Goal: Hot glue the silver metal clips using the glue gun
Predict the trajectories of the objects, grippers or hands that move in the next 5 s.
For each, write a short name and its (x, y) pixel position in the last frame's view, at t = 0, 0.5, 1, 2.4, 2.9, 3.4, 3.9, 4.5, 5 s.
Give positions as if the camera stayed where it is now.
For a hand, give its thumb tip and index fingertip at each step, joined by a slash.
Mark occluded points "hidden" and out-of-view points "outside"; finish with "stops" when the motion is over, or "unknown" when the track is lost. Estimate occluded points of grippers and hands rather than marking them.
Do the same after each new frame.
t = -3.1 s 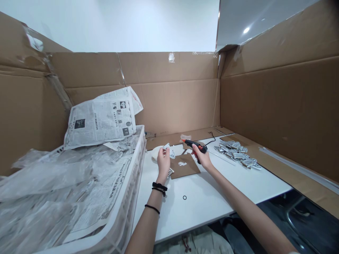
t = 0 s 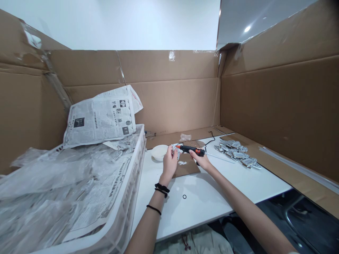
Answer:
black and orange hot glue gun: (191, 150) (191, 150) (202, 142) (197, 142) (205, 137) (204, 138) (201, 140) (199, 141) (197, 142)
silver metal clip: (176, 150) (176, 150) (173, 151) (185, 150) (192, 143) (191, 143) (190, 147) (187, 148) (184, 149)
left hand: (176, 149)/(175, 152) (177, 149)/(176, 152) (176, 151)/(176, 154) (171, 146)/(178, 148) (184, 151)/(193, 158) (173, 145)/(186, 154) (174, 145)/(183, 147) (176, 148)/(181, 162) (173, 148)/(179, 157)
right hand: (189, 151)/(192, 155) (189, 151)/(192, 155) (199, 142)/(198, 150) (192, 146)/(192, 149) (199, 140)/(199, 145) (198, 141)/(199, 145) (195, 142)/(199, 148) (193, 144)/(198, 149) (192, 145)/(196, 149)

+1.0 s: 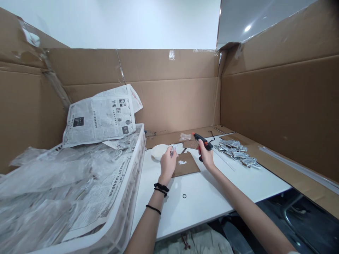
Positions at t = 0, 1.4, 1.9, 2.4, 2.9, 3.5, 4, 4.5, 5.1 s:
silver metal clip: (173, 150) (185, 149) (192, 142) (191, 143) (189, 146) (187, 147) (184, 148) stops
left hand: (175, 150)/(176, 154) (171, 145)/(178, 147) (184, 150)/(193, 157) (173, 144)/(186, 154) (174, 144)/(182, 146) (176, 147)/(181, 162) (173, 147)/(178, 156) (179, 150)/(180, 156) (174, 145)/(177, 146)
right hand: (199, 141)/(198, 149) (192, 146)/(192, 149) (199, 140)/(199, 144) (198, 140)/(198, 144) (195, 142)/(198, 148) (193, 144)/(198, 149) stops

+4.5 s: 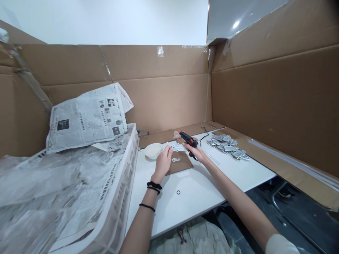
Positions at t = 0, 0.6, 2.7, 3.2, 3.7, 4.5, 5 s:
black and orange hot glue gun: (188, 139) (188, 139) (181, 144) (184, 147) (187, 149) (184, 145) (189, 144)
silver metal clip: (163, 169) (163, 169) (163, 169) (163, 169) (165, 164) (168, 157) (148, 148)
left hand: (171, 149)/(173, 154) (166, 144)/(170, 145) unknown
right hand: (183, 144)/(187, 148) (183, 143)/(185, 147) (179, 150)/(183, 150) unknown

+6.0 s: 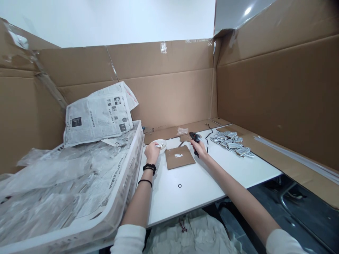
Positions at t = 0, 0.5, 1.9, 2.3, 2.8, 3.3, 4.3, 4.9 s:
black and orange hot glue gun: (194, 138) (193, 138) (188, 139) (191, 137) (187, 141) (187, 141) (189, 139) (185, 145)
silver metal clip: (159, 145) (160, 146) (174, 151) (179, 149) (179, 150) (180, 147) (172, 146) (170, 145)
left hand: (158, 147)/(159, 146) (156, 148)/(158, 144) (176, 147)/(177, 150) (184, 152)/(179, 149) (179, 147)/(176, 146) (184, 148)/(182, 144) (173, 148)/(171, 146) (171, 145)/(171, 146)
right hand: (190, 141)/(192, 144) (190, 142)/(191, 144) (183, 145)/(184, 145) (185, 141)/(185, 141) (182, 146)/(181, 145) (182, 147)/(183, 146) (184, 141)/(186, 147) (180, 146)/(182, 151)

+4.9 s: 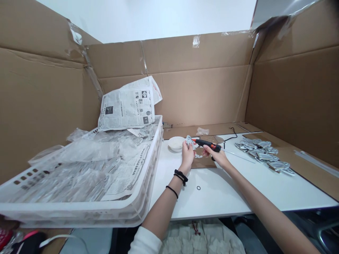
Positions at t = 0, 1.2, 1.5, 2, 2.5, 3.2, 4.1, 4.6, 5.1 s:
black and orange hot glue gun: (208, 145) (207, 144) (208, 144) (208, 144) (207, 144) (214, 139) (220, 138) (225, 136) (230, 135)
silver metal clip: (190, 143) (191, 141) (192, 141) (191, 141) (191, 141) (192, 142) (177, 132) (173, 136) (178, 134)
left hand: (191, 143)/(191, 143) (194, 143)/(193, 142) (195, 143)/(194, 142) (195, 143)/(194, 142) (195, 143)/(193, 142) (193, 144)/(190, 144) (178, 134)/(177, 137) (170, 136)/(170, 139) (174, 135)/(175, 138)
right hand: (203, 145)/(203, 150) (203, 144)/(204, 150) (203, 144)/(205, 152) (203, 144)/(206, 152) (203, 144)/(207, 152) (210, 137)/(210, 147) (216, 135)/(214, 145) unknown

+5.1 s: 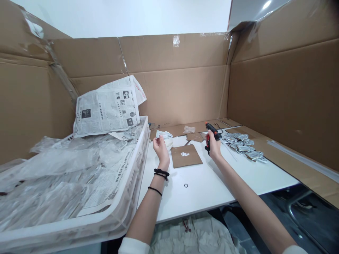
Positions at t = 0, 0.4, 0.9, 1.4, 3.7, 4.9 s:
black and orange hot glue gun: (213, 132) (196, 138) (195, 141) (193, 142) (194, 142) hidden
silver metal clip: (164, 135) (177, 144) (178, 143) (178, 142) (178, 143) (163, 139)
left hand: (160, 136)/(161, 140) (177, 139)/(176, 140) (177, 140)/(177, 139) (177, 140)/(178, 139) (178, 140)/(179, 141) (164, 139)/(163, 139)
right hand: (209, 130)/(207, 137) (194, 139)/(191, 146) (193, 140)/(192, 145) (191, 142)/(193, 148) (191, 141)/(195, 149) unknown

